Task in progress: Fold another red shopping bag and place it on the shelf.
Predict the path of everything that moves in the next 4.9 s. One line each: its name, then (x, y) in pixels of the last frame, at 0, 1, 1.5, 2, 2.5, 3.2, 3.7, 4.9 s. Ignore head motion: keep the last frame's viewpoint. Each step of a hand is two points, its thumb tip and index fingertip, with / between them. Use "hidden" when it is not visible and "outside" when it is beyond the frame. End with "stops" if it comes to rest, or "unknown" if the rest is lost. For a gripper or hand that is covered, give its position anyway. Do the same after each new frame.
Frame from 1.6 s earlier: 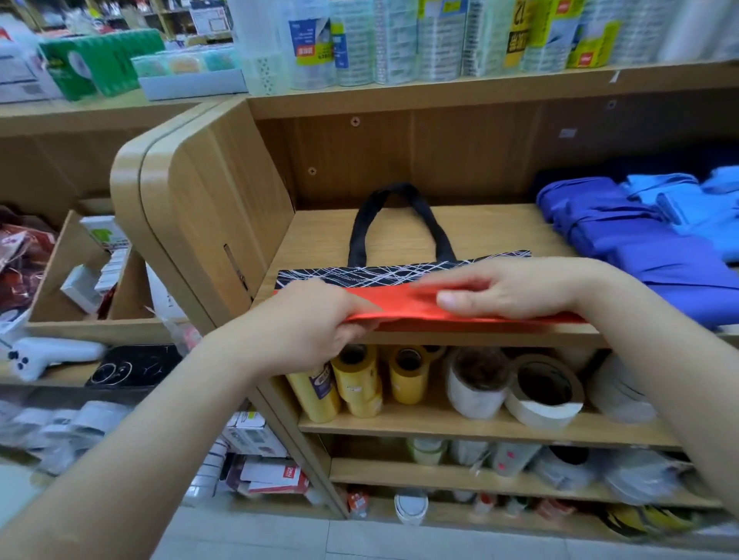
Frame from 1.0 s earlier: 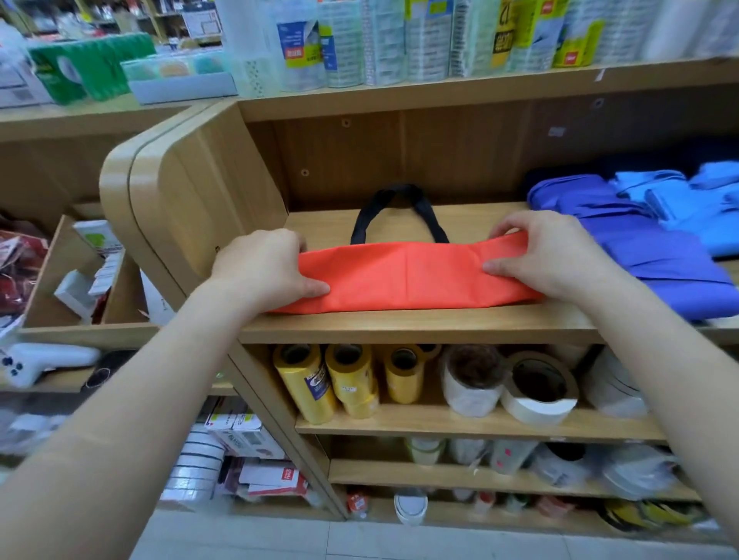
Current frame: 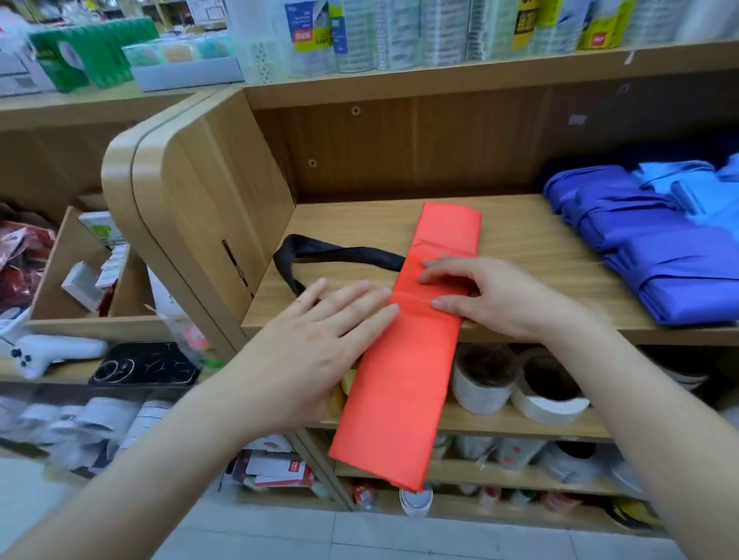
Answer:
red shopping bag with black patterned top: (418, 329) (423, 262) (433, 291) (433, 274) (445, 292) (457, 282) (480, 281) (463, 278)
left hand: (333, 373)/(384, 310) (413, 299)/(423, 270) (403, 339)/(427, 317) (430, 268)/(397, 248) (451, 291)/(435, 264) (439, 306)/(432, 254) (403, 307)/(404, 290) (410, 238)/(409, 187)
right hand: (430, 305)/(415, 278) (431, 277)/(451, 226) (416, 245)/(424, 231) (471, 194)/(421, 237) (488, 255)/(462, 239) (442, 275)/(471, 271) (460, 295)/(459, 265) (461, 283)/(400, 256)

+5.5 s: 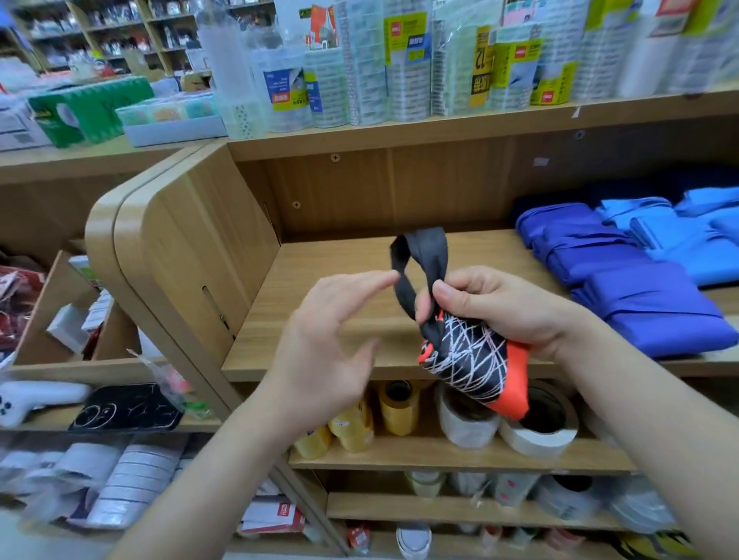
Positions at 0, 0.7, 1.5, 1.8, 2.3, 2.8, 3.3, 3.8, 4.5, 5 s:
red shopping bag with black patterned top: (476, 360) (483, 356) (494, 361) (485, 374) (491, 367) (549, 395) (479, 340) (462, 290) (476, 286) (484, 295)
left hand: (378, 338)/(396, 275) (390, 331)/(422, 299) (351, 287)/(409, 243) (394, 256)/(423, 239) (398, 278)/(385, 254) (430, 297)/(411, 305) (352, 172)/(476, 225) (410, 260)/(431, 267) (410, 286)/(423, 277) (477, 332)/(459, 273)
right hand: (425, 288)/(419, 321) (453, 355)/(400, 275) (459, 336)/(442, 317) (455, 365)/(407, 288) (457, 336)/(439, 312) (509, 361)/(467, 343) (462, 348)/(413, 280) (472, 299)/(470, 280) (466, 291)/(477, 254) (491, 262)/(483, 243)

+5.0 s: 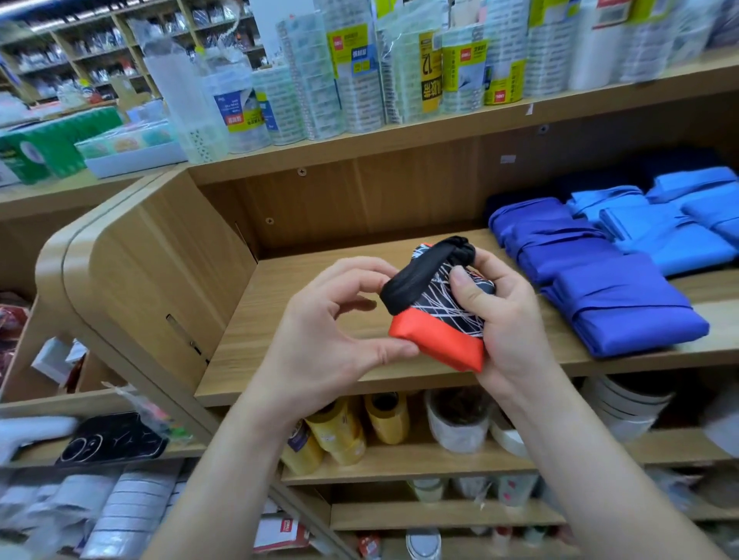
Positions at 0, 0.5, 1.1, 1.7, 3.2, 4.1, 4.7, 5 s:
red shopping bag with black patterned top: (439, 306) (445, 286) (417, 296) (404, 351) (544, 428) outside outside outside
left hand: (427, 346)/(410, 286) (426, 322)/(414, 310) (436, 351)/(400, 271) (423, 353)/(421, 267) (522, 406)/(506, 405) outside outside outside
right hand: (445, 271)/(439, 251) (462, 249)/(467, 233) (449, 251)/(432, 248) (415, 294)/(408, 278) (557, 444)/(577, 384) outside outside outside

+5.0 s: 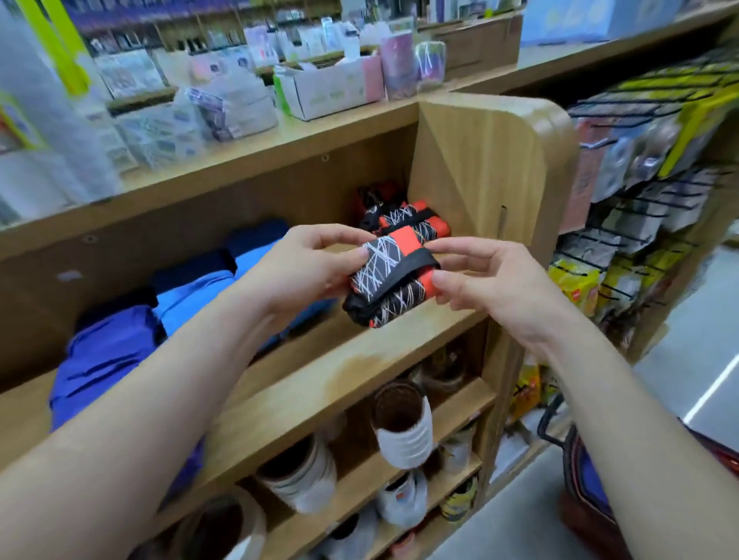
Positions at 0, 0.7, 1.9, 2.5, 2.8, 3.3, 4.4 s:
red shopping bag with black patterned top: (390, 278) (391, 261) (400, 249) (407, 234) (398, 225) (374, 236) (352, 232)
left hand: (368, 256)/(379, 248) (364, 255)/(385, 237) (405, 219)/(402, 221) (390, 220)/(396, 231) (360, 220)/(384, 224) (353, 216)/(355, 217) (344, 240)/(345, 246)
right hand: (430, 277)/(424, 245) (411, 223)/(404, 208) (411, 237)/(410, 226) (426, 230)/(411, 221) (408, 225)/(402, 209) (375, 245)/(371, 225) (401, 238)/(391, 212)

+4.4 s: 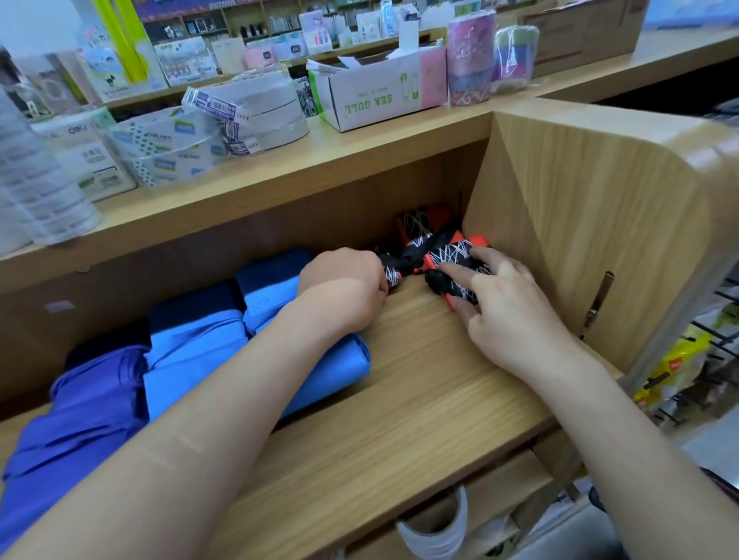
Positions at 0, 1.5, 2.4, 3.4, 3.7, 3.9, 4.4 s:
red shopping bag with black patterned top: (389, 272) (370, 284) hidden hidden hidden hidden hidden
left hand: (378, 283)/(380, 288) (713, 532)/(717, 534) outside outside outside outside outside
right hand: (451, 291)/(442, 253) outside outside outside outside outside outside

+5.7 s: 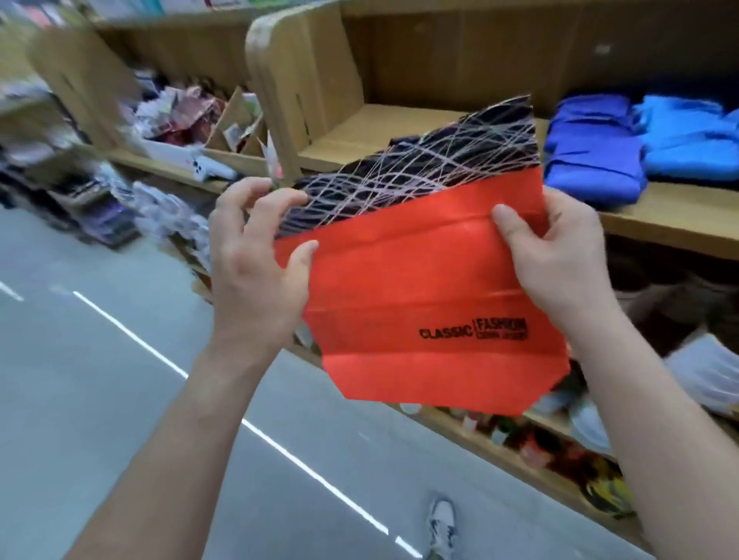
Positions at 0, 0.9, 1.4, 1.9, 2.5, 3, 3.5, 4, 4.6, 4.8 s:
red shopping bag with black patterned top: (427, 271) (401, 119) (393, 122) (394, 123) (396, 139) (388, 124) (404, 146) (388, 108) (383, 130) (402, 158)
left hand: (312, 245)/(300, 202) (364, 162)/(389, 149) (358, 146)/(356, 125) (344, 167)/(372, 140) (347, 139)/(348, 117) (336, 147)/(344, 135) (358, 138)/(377, 138) (341, 146)/(363, 129) (393, 119)/(399, 120) (406, 136)/(400, 141)
right hand: (496, 204)/(493, 200) (396, 139)/(416, 111) (449, 141)/(470, 135) (417, 188)/(422, 152) (461, 159)/(488, 130) (448, 172)/(436, 153) (463, 150)/(498, 134) (462, 77)/(481, 33) (425, 65)/(430, 14) (415, 114)/(441, 38)

